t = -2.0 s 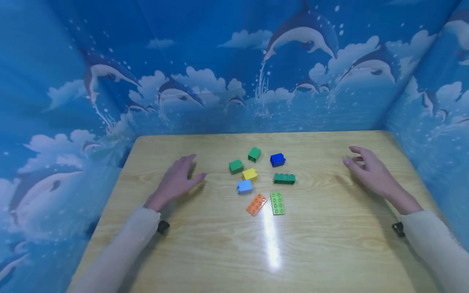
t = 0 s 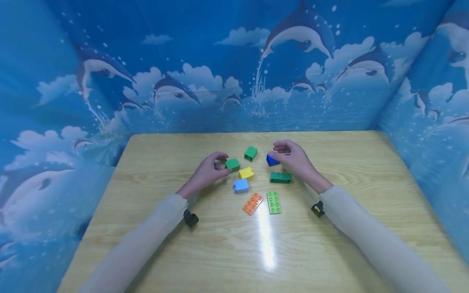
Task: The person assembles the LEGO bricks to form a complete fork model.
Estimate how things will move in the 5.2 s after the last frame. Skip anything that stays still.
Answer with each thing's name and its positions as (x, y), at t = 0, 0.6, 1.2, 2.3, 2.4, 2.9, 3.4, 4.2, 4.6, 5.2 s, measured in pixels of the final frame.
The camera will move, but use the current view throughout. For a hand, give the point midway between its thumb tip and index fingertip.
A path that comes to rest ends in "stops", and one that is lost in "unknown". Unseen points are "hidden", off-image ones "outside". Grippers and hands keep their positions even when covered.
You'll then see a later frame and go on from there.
green square brick: (232, 165) (232, 165) (231, 166) (220, 169) (220, 169) (216, 173) (205, 178) (196, 180) stops
green square brick: (251, 153) (251, 153) (250, 152) (252, 144) (253, 143) (256, 149) (256, 153) (254, 159) (251, 159) (236, 167)
left hand: (229, 163) (230, 165) (231, 166) (217, 169) (217, 169) (214, 174) (203, 178) (195, 182) stops
right hand: (272, 148) (258, 148) (250, 152) (253, 142) (254, 142) (256, 147) (257, 153) (256, 157) (252, 157) (238, 163)

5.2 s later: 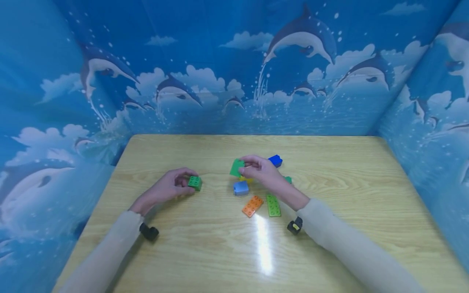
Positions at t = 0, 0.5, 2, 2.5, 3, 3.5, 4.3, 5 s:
green square brick: (237, 168) (224, 172) (196, 175) (192, 177) stops
left hand: (195, 184) (195, 183) (193, 182) (193, 183) (193, 184) (192, 182) (189, 178) (182, 201)
right hand: (239, 164) (225, 169) (196, 175) (191, 178) (191, 178) (190, 179) (197, 177) (216, 177)

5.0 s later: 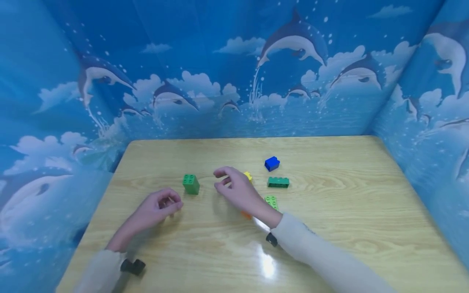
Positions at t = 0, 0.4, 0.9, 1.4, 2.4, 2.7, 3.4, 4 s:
lime green flat plate: (271, 203) (271, 203) (271, 203) (271, 203) (272, 204) (273, 206) (271, 215) (270, 218)
left hand: (180, 204) (195, 205) (221, 204) (237, 211) (247, 215) (242, 219) stops
right hand: (213, 179) (234, 186) (259, 195) (272, 205) (275, 207) (279, 212) (276, 216) (274, 219)

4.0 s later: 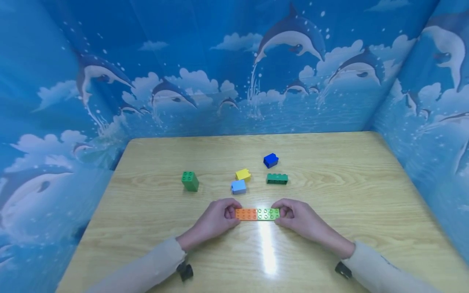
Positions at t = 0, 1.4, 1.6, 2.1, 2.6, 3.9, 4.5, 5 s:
right hand: (273, 216) (278, 184) (279, 173) (276, 158) (273, 157) (273, 159) (278, 153) (280, 154)

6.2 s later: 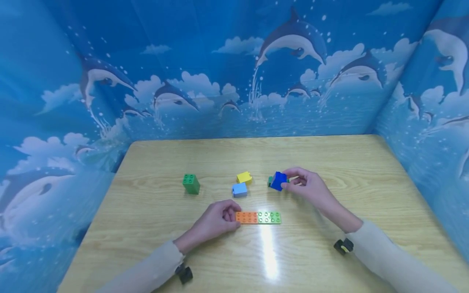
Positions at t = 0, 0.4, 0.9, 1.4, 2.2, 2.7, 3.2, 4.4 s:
dark blue square brick: (278, 181) (278, 196) (277, 208) (278, 212) (277, 214) stops
right hand: (282, 180) (282, 195) (280, 208) (281, 214) (281, 216) (280, 216) (280, 217) (275, 214)

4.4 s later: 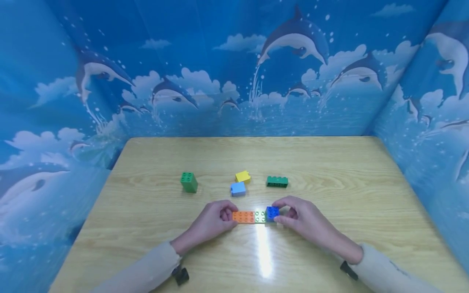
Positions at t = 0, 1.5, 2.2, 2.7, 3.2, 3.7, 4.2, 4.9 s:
left hand: (237, 219) (236, 217) (230, 198) (237, 184) (244, 177) (245, 178) (245, 175) (244, 168)

